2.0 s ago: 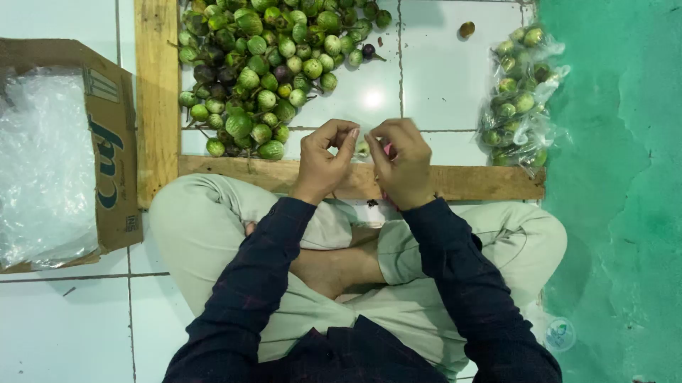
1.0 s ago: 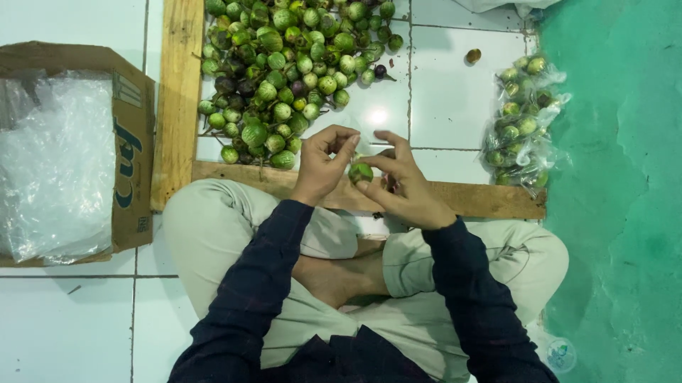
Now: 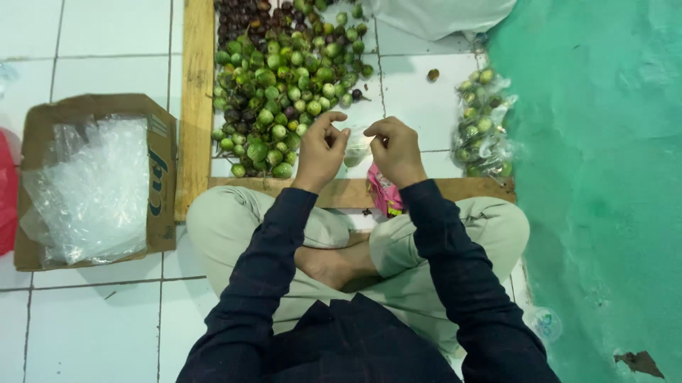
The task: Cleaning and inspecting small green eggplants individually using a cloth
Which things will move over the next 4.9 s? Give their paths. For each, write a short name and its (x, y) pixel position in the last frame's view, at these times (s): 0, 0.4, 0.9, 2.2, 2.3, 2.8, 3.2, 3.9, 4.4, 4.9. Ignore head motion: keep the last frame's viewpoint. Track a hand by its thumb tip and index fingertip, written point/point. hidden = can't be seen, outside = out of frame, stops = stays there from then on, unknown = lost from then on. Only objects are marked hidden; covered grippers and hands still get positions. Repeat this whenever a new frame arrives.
pink cloth: (384, 191) (384, 191) (384, 191) (384, 191) (384, 191) (384, 191) (384, 191) (384, 191) (379, 197) (388, 137)
clear plastic bag: (357, 146) (346, 166) (376, 164) (392, 134) (384, 140) (432, 108) (481, 86) (480, 98) stops
round green eggplant: (355, 155) (344, 182) (377, 186) hidden hidden hidden hidden hidden hidden hidden
left hand: (344, 130)/(346, 121) (342, 124)/(348, 112) (377, 151)/(388, 157) (381, 130)/(383, 117) (376, 129)/(376, 116) (438, 110)/(420, 97) (471, 96)/(454, 87) (396, 157)/(397, 153) (335, 198)/(333, 196) (377, 169)/(380, 160)
right hand: (378, 139)/(365, 135) (356, 158)/(360, 141) (370, 109)/(379, 119) (383, 141)/(381, 118) (377, 152)/(374, 128) (445, 91)/(458, 90) (505, 83)/(503, 80) (452, 76)/(455, 70) (370, 172)/(385, 167) (389, 154)/(403, 133)

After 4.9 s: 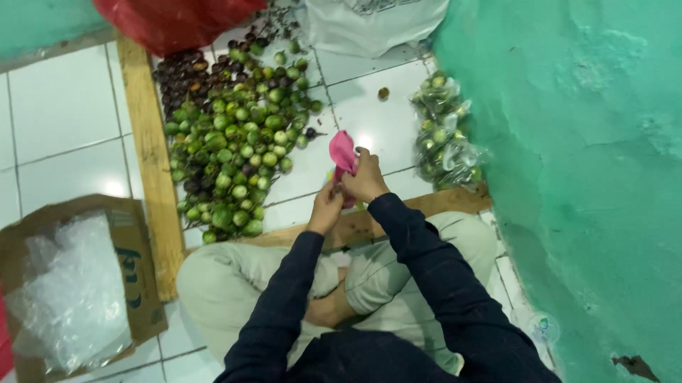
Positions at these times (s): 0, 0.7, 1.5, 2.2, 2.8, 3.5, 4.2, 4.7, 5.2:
pink cloth: (343, 160) (408, 81) (335, 143) (325, 196) (323, 203) (343, 215) (340, 203) (343, 187) (343, 209)
small brownish eggplant: (383, 94) hidden hidden hidden hidden hidden hidden (279, 198) (298, 200)
left hand: (343, 190)/(345, 179) (387, 109)/(387, 94) (346, 145)/(344, 158) (320, 201)/(320, 207) (315, 201)/(317, 203) (356, 236)/(350, 201) (337, 176)/(336, 199) (295, 184)/(290, 190) (337, 200)/(340, 203)
right hand: (347, 177)/(358, 152) (396, 102)/(412, 90) (331, 156)/(332, 134) (332, 198)/(337, 184) (335, 201)/(332, 192) (357, 184)/(345, 187) (373, 166)/(374, 138) (354, 187)/(351, 205) (348, 193)/(333, 193)

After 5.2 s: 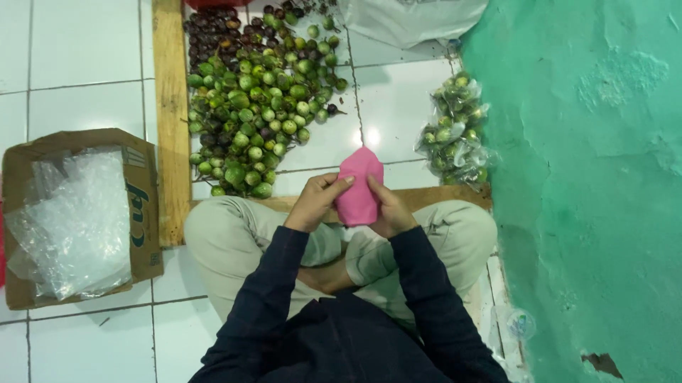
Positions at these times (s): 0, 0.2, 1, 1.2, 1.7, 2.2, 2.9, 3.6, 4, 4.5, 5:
pink cloth: (359, 186) (378, 174) (353, 168) (357, 169) (352, 187) (341, 189) (343, 189) (368, 191) (364, 191) (366, 187) (332, 188)
small brownish eggplant: (313, 172) (319, 174) (347, 182) (355, 184) hidden hidden hidden (323, 209) (320, 208) (317, 211) hidden
large green long-stemmed eggplant: (234, 176) (234, 176) (234, 176) (234, 176) (234, 176) (234, 176) (234, 176) (234, 176) (234, 176) (232, 168) (305, 189)
left hand: (351, 178)/(353, 181) (324, 183)/(329, 160) (347, 183)/(349, 163) (355, 188)/(357, 173) (345, 181)/(351, 187) (341, 193)/(345, 199) (341, 210)/(345, 195) (325, 213)/(323, 202) (325, 213)/(318, 200) (249, 176)/(239, 173) (302, 187)/(305, 178)
right hand: (366, 172)/(348, 171) (377, 171)/(377, 163) (352, 182)/(345, 175) (370, 165)/(363, 180) (361, 180)/(355, 190) (348, 187)/(349, 195) (337, 194)/(341, 199) (369, 180)/(367, 192) (361, 181)/(363, 194) (366, 178)/(366, 189) (340, 187)/(333, 185)

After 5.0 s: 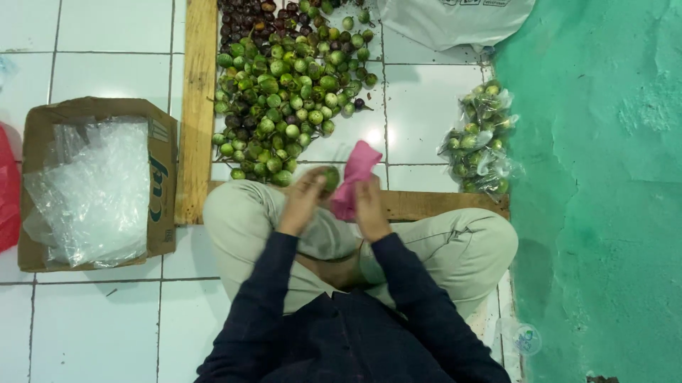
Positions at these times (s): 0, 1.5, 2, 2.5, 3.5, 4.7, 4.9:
pink cloth: (355, 179) (387, 172) (392, 170) (392, 158) (417, 161) (405, 184) (407, 184)
large green long-stemmed eggplant: (329, 178) (369, 181) (378, 176) (375, 169) (369, 178) (384, 231) (371, 220)
left hand: (325, 175)/(328, 167) (362, 181)/(371, 180) (378, 187)/(378, 171) (377, 177)/(378, 159) (365, 176)/(366, 163) (389, 237)/(376, 228) (384, 224)/(364, 210)
right hand: (364, 179)/(356, 176) (382, 186)/(376, 176) (388, 172)/(384, 182) (378, 181)/(382, 168) (422, 155)/(413, 171) (417, 178)/(406, 192) (418, 178)/(407, 192)

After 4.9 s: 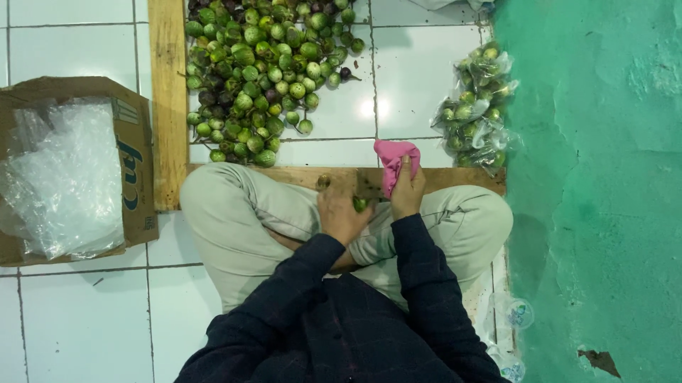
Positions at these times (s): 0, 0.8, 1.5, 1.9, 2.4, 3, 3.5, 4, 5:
pink cloth: (396, 163) (383, 164) (380, 163) (378, 163) (350, 174) (365, 176) (361, 181) (357, 182) (396, 174)
large green long-stemmed eggplant: (359, 202) (336, 180) (345, 181) stops
small green eggplant: hidden hidden hidden (273, 125) (334, 184) (346, 190) (344, 191) (341, 192) (315, 169)
pale green stemmed eggplant: (305, 127) (305, 127) (305, 127) (328, 115) (431, 47) stops
left hand: (373, 206)/(353, 191) (345, 170)/(326, 158) (291, 133)/(296, 116) (293, 125)/(284, 119) (347, 185)/(349, 176) (355, 189)/(355, 175) (346, 177)/(351, 182) (357, 200)/(334, 154) (326, 165)/(318, 161)
right hand: (408, 157)/(396, 172) (393, 157)/(385, 173) (388, 157)/(382, 172) (387, 157)/(379, 172) (352, 168)/(352, 181) (373, 170)/(364, 184) (363, 187)/(360, 184) (358, 189)/(357, 188) (401, 179)/(394, 180)

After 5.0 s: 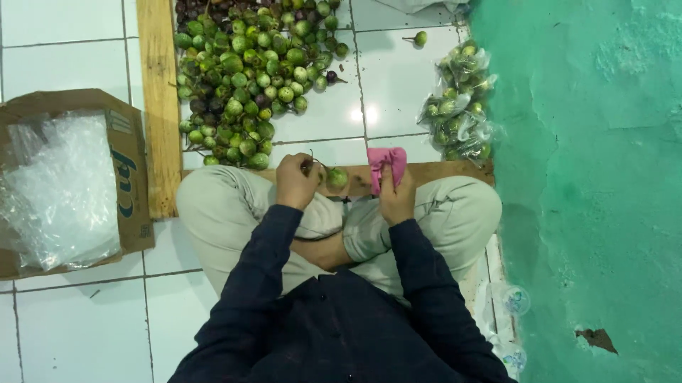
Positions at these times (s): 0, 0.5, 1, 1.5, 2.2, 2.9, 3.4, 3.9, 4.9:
pink cloth: (386, 167) (372, 171) (368, 162) (363, 145) (367, 150) stops
small green eggplant: (307, 167) hidden hidden hidden (304, 181) stops
clear plastic bag: hidden hidden hidden hidden (52, 186) outside (138, 108) (276, 132) (314, 160)
left hand: (317, 163)/(309, 160) (304, 176)/(301, 178) (306, 175)/(300, 177) (293, 170)/(290, 160) (82, 196)/(58, 193) (8, 191)/(12, 191) (147, 165)/(150, 166) (253, 126)/(256, 112) (318, 173)/(304, 139)
right hand: (390, 170)/(383, 172) (374, 174)/(372, 179) (359, 173)/(371, 163) (342, 163)/(353, 154) (112, 207)/(109, 199) (79, 204)/(74, 189) (192, 148)/(179, 119) (303, 138)/(289, 129) (334, 157)/(331, 125)

